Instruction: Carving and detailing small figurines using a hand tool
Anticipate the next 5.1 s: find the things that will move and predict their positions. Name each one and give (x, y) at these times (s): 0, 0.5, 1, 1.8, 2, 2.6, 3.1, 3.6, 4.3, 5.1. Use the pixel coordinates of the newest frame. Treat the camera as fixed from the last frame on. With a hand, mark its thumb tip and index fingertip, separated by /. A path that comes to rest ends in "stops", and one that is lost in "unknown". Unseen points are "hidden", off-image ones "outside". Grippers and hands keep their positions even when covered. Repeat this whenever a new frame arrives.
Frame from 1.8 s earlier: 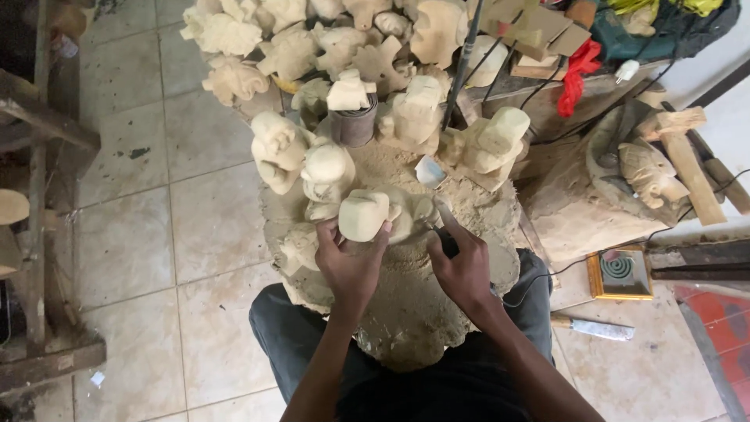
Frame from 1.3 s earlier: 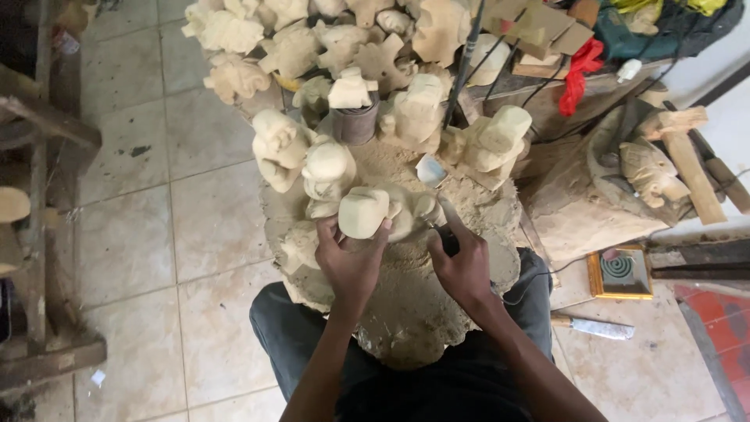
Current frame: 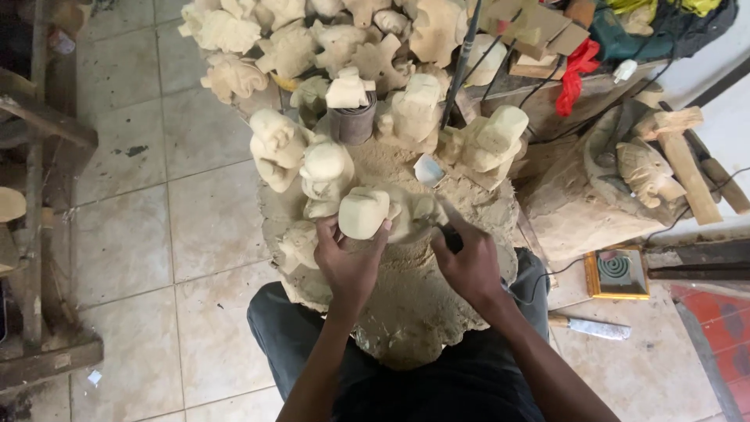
black corded rotary carving tool: (451, 239) (453, 240) (467, 224) (443, 240) (443, 239) (444, 237) (443, 239) (464, 233) (448, 238) (455, 238)
left hand: (390, 226)/(347, 215) (392, 226)/(349, 215) (388, 226)/(344, 216) (394, 225)/(345, 215) (394, 225)/(345, 216) (395, 227)/(349, 218) (396, 225)/(348, 218) (395, 227)/(346, 218) (395, 230)/(348, 222) (406, 229)/(355, 218)
right hand: (431, 232)/(437, 205) (433, 232)/(442, 199) (449, 218)/(463, 189) (426, 231)/(434, 200) (426, 234)/(441, 195) (431, 230)/(445, 191) (427, 235)/(443, 192) (448, 225)/(461, 192) (430, 229)/(439, 201) (433, 230)/(442, 199)

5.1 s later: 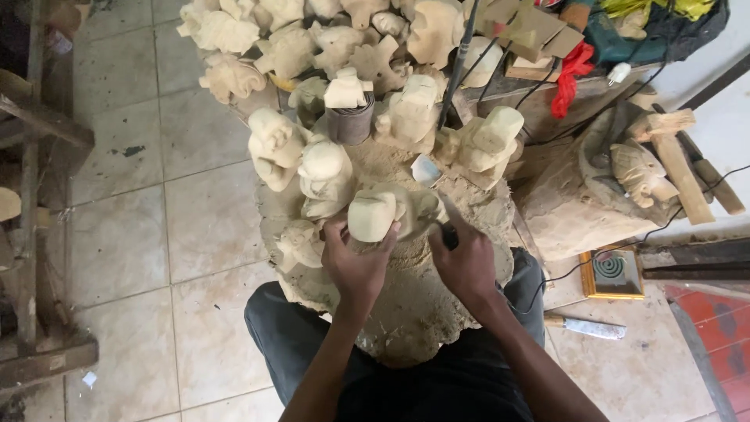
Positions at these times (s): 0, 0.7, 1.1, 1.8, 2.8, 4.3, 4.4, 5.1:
pale carved wooden figurine: (380, 215) (378, 217) (380, 215) (383, 214) (383, 214) (389, 213) stops
left hand: (401, 227)/(350, 217) (399, 233)/(351, 226) (401, 233)/(353, 227) (402, 232)/(356, 225) (400, 233)/(355, 229) (410, 236)/(362, 231) (414, 235)/(366, 230) (415, 235)/(370, 228)
right hand: (428, 228)/(436, 197) (426, 234)/(442, 193) (430, 237)/(445, 197) (430, 239)/(447, 204) (427, 237)/(445, 204) (435, 234)/(451, 202) (436, 235)/(451, 203) (439, 236)/(456, 207)

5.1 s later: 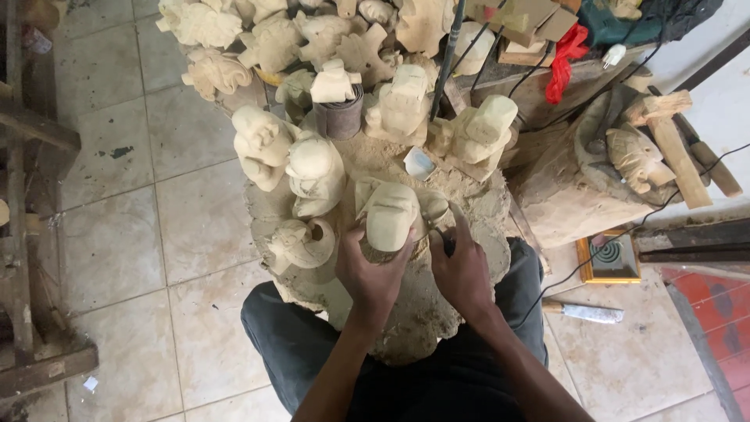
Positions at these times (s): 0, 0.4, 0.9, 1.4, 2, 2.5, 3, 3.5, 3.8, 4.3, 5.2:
black corded rotary carving tool: (449, 243) (449, 243) (449, 246) (448, 247) (461, 240) (445, 245) (466, 240) (447, 243) (454, 243) (447, 241) (448, 238)
right hand: (437, 234)/(454, 204) (438, 234)/(454, 204) (435, 236)/(452, 207) (436, 235)/(452, 208) (445, 226)/(463, 197) (427, 236)/(443, 204) (453, 226)/(469, 197) (433, 233)/(447, 201) (436, 233)/(443, 211) (431, 234)/(440, 204) (432, 232)/(444, 198)

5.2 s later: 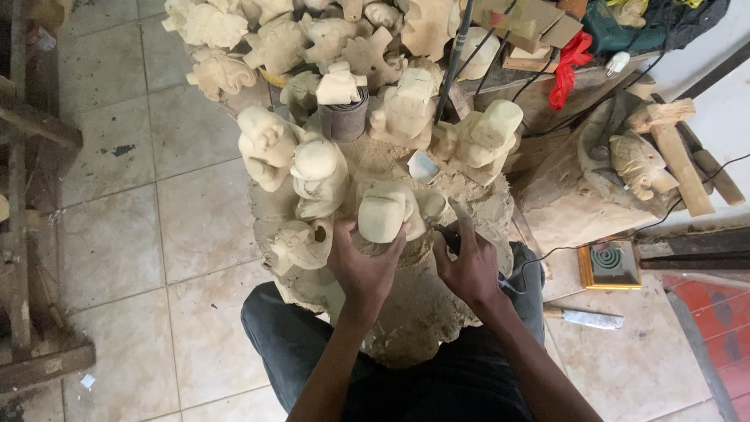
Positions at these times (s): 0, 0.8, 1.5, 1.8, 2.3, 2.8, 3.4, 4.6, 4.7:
black corded rotary carving tool: (452, 240) (463, 238) (461, 240) (450, 241) (450, 241) (459, 243) (450, 240) (477, 233) (480, 237)
right hand: (437, 234)/(449, 201) (436, 227)/(447, 221) (445, 232)/(453, 206) (439, 236)/(452, 201) (438, 236)/(453, 202) (441, 236)/(455, 207) (438, 232)/(451, 201) (459, 223)/(468, 194) (463, 230)/(465, 203)

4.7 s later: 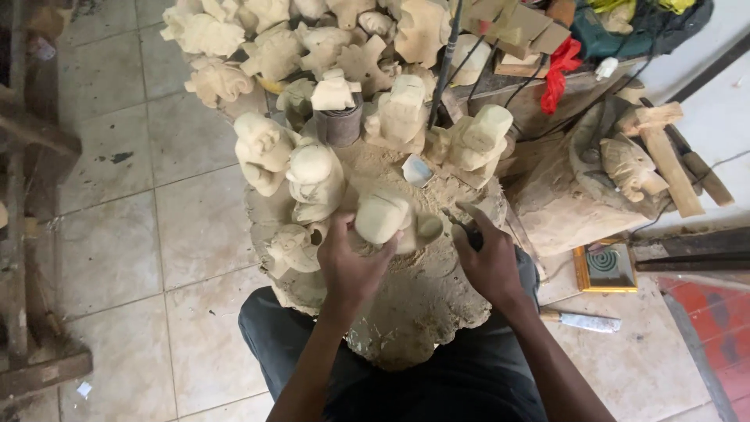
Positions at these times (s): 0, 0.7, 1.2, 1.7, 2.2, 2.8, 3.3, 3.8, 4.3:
pale carved wooden figurine: (386, 219) (381, 218) (381, 221) (388, 230) (391, 231) (394, 242) (394, 247) (391, 246) (389, 228)
black corded rotary carving tool: (472, 236) (449, 250) (439, 256) (445, 254) (446, 253) (447, 261) (457, 259) (453, 260) (451, 251)
left hand: (397, 235)/(358, 214) (397, 239)/(370, 227) (398, 241)/(373, 229) (398, 263)/(383, 254) (401, 267)/(388, 258) (412, 289)/(394, 277) (409, 299)/(392, 284) (405, 290)/(392, 281) (403, 263)/(393, 256)
right hand: (455, 229)/(457, 203) (434, 244)/(435, 219) (425, 247)/(433, 219) (433, 246)/(439, 231) (436, 246)/(441, 232) (436, 258)/(434, 237) (449, 254)/(441, 235) (442, 255)/(438, 238) (434, 245)/(437, 234)

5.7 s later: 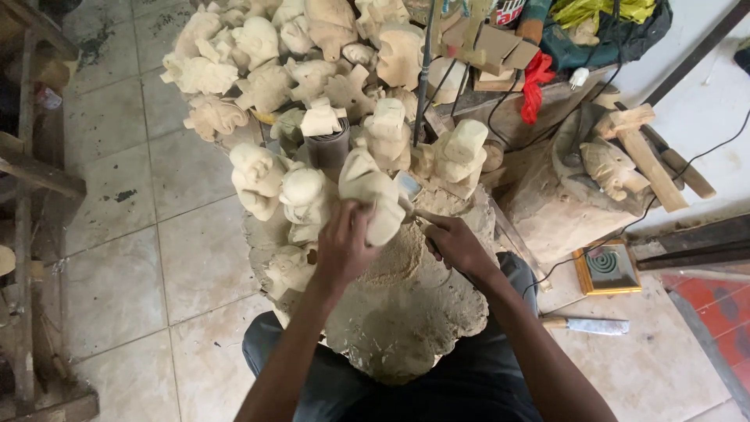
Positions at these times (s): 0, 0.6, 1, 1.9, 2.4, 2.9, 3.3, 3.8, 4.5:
pale carved wooden figurine: (371, 196) (373, 213) (373, 218) (374, 213) (371, 209) (385, 204) (388, 199) (384, 199) (382, 198)
black corded rotary carving tool: (431, 229) (428, 236) (429, 240) (426, 239) (437, 233) (443, 235) (433, 228) (416, 217) (412, 215)
left hand: (386, 226)/(373, 207) (370, 243)/(373, 235) (376, 246)/(376, 236) (379, 241)/(379, 229) (381, 242)/(374, 224) (376, 219)/(383, 176) (383, 204)/(387, 160) (382, 196)/(385, 156) (379, 198)/(384, 155)
right hand: (428, 229)/(420, 215) (417, 234)/(418, 222) (417, 238)/(417, 226) (412, 241)/(413, 230) (425, 232)/(420, 218) (436, 235)/(425, 223) (421, 234)/(411, 221) (400, 229)/(396, 221) (396, 226)/(393, 220)

